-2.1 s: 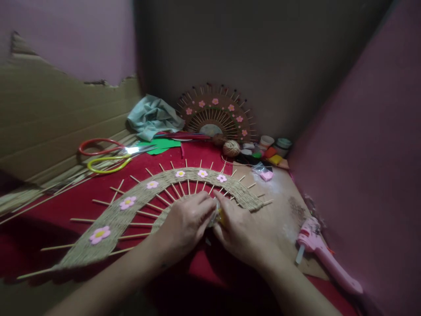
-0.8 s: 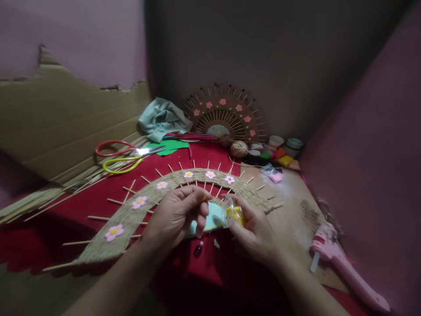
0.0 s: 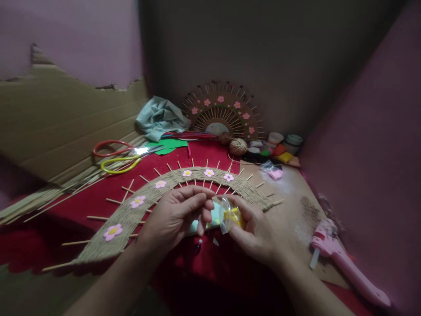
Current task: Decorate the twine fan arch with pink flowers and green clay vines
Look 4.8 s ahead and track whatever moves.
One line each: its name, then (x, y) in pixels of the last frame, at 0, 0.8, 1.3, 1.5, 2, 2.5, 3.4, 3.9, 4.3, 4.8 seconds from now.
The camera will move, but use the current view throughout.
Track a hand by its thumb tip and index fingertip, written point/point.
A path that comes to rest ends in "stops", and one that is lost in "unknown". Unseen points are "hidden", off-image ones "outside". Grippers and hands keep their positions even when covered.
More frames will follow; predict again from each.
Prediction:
plastic bag of yellow clay: (231, 216) (228, 217) (288, 175) (291, 175) (298, 176) stops
left hand: (211, 197)/(212, 197) (188, 203)/(189, 205) (237, 164)/(231, 172) (238, 166)/(235, 169) (226, 166)/(224, 166) (222, 167)/(221, 168) (223, 174)/(223, 176) (232, 182)/(231, 185) (235, 184)/(238, 187) (233, 184)/(230, 186)
right hand: (230, 223)/(217, 202) (228, 225)/(213, 203) (283, 177)/(287, 170) (289, 174)/(298, 171) (249, 166)/(242, 164) (225, 172)/(225, 170) (237, 177)/(230, 172) (236, 178)/(230, 175) stops

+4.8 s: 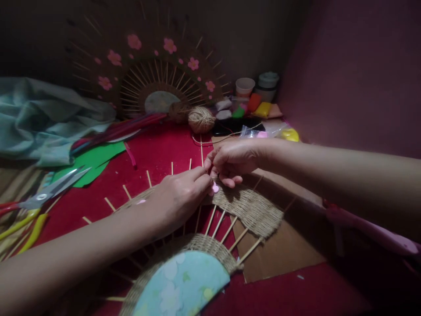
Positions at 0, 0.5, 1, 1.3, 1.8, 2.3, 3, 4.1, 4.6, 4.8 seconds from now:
woven twine fan with blue center: (168, 239) (166, 239) (166, 239) (166, 240) (164, 242) (164, 242) (160, 224) (153, 231) (145, 222) (141, 220)
tiny yellow clay ball: hidden (211, 187) (211, 188) (211, 189) (212, 187) (209, 182) (204, 175) stops
left hand: (213, 189)/(210, 189) (206, 195)/(210, 187) (208, 207)/(217, 190) (207, 206)/(214, 185) (212, 213)/(213, 188) (210, 215)/(214, 189) (150, 185)/(151, 174) unknown
right hand: (210, 174)/(207, 177) (211, 173)/(204, 175) (216, 174)/(206, 172) (217, 176)/(205, 174) (220, 177)/(204, 174) (214, 176)/(205, 175) (208, 165)/(198, 162) (238, 202)/(206, 184) (235, 216)/(216, 209) (236, 213)/(221, 211)

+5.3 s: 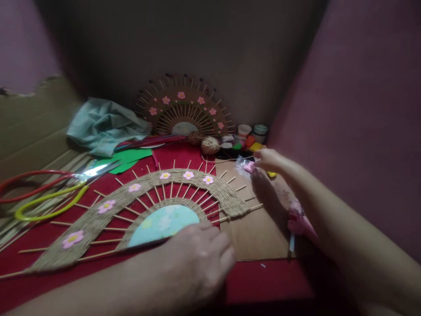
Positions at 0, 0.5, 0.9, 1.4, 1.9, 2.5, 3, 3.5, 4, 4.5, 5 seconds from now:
plastic bag of pink clay: (249, 166) (247, 168) (230, 182) (227, 192) (224, 195) (223, 196) (223, 194) (222, 196) (225, 196) stops
left hand: (225, 260)/(226, 266) (245, 259)/(242, 265) (211, 173)/(209, 179) (215, 187)/(218, 186) (214, 193)/(220, 186) (207, 186)/(207, 178) (214, 191)/(217, 195) (215, 194)/(210, 206) (219, 201)/(219, 203) (221, 202)/(227, 201) (220, 201)/(225, 202)
right hand: (254, 163)/(254, 161) (246, 167)/(248, 162) (234, 186)/(227, 173) (230, 197)/(222, 183) (228, 201)/(218, 186) (224, 201)/(218, 186) (221, 199)/(221, 185) (217, 204)/(218, 191) (219, 203)/(223, 186) stops

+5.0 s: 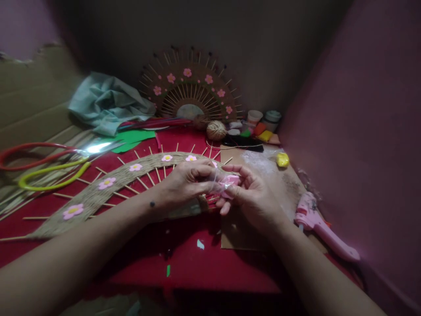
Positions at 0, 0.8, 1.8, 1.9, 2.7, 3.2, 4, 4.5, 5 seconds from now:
plastic bag of pink clay: (228, 182) (250, 173) (266, 165) (269, 165) (280, 158) (281, 158) (280, 159) (281, 159) (289, 157)
tiny pink clay ball: hidden (206, 156) (206, 157) (205, 157) (204, 170) (214, 180) (212, 168) (209, 167) hidden
left hand: (222, 185)/(228, 187) (202, 155)/(207, 159) (210, 158)/(208, 160) (209, 157)/(207, 165) (215, 180)/(209, 174) (220, 184)/(222, 183) (216, 169)/(215, 170) (214, 172)/(212, 169) (229, 176)/(231, 174)
right hand: (223, 187)/(225, 170) (246, 173)/(247, 162) (265, 166)/(269, 161) (270, 165)/(276, 162) (282, 157)/(282, 148) (283, 157)/(281, 148) (284, 157)/(281, 149) (284, 157)/(281, 149) (293, 156)/(290, 149)

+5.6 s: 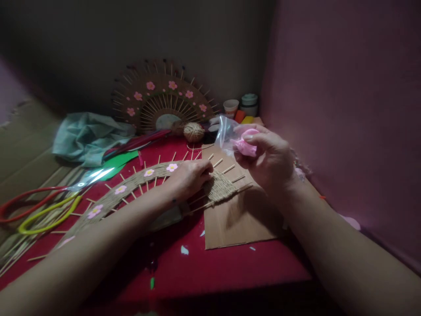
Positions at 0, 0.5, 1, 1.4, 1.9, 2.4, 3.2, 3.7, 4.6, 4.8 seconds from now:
plastic bag of pink clay: (243, 141) (244, 142) (242, 142) (221, 159) (215, 168) (209, 171) (209, 171) (209, 173) (207, 175) (205, 175)
left hand: (210, 175)/(211, 176) (206, 178)/(211, 184) (202, 172)/(207, 173) (187, 161)/(191, 160) (194, 175)/(191, 169) (191, 169)/(177, 164) (199, 176)/(204, 175) (204, 181)/(211, 177) (199, 182)/(205, 184) (195, 185)/(201, 191)
right hand: (246, 139)/(242, 132) (246, 138)/(240, 131) (244, 140)/(240, 133) (219, 159)/(217, 152) (206, 168)/(207, 161) (206, 163)/(204, 164) (204, 165)/(201, 159) (202, 171)/(201, 166) (199, 181)/(199, 171) (200, 184)/(199, 172)

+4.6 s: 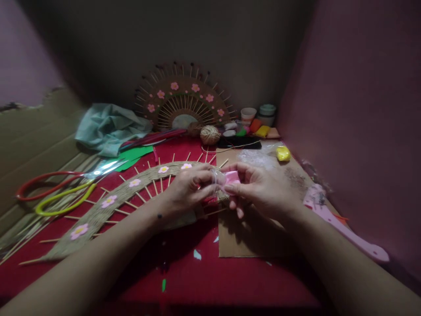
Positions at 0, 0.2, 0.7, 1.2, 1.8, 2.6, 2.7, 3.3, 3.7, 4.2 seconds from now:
plastic bag of pink clay: (230, 180) (229, 180) (240, 165) (241, 165) (242, 163) (242, 162) (243, 162) (244, 161) (256, 151) (260, 150)
tiny pink clay ball: hidden hidden (202, 160) (195, 160) (198, 157) (197, 163) (195, 164) (199, 163) (218, 183) hidden
left hand: (220, 185)/(226, 189) (217, 188)/(222, 195) (203, 162)/(200, 161) (196, 163)/(204, 156) (200, 158)/(204, 155) (202, 165)/(204, 160) (200, 162)/(200, 165) (203, 166)/(203, 160) (221, 186)/(222, 181) (230, 186)/(234, 189)
right hand: (223, 185)/(222, 175) (224, 188)/(222, 176) (230, 172)/(237, 162) (231, 172)/(236, 163) (235, 170)/(240, 159) (235, 168)/(241, 159) (235, 168)/(241, 159) (236, 166)/(242, 158) (248, 157)/(255, 148) (253, 155)/(258, 146)

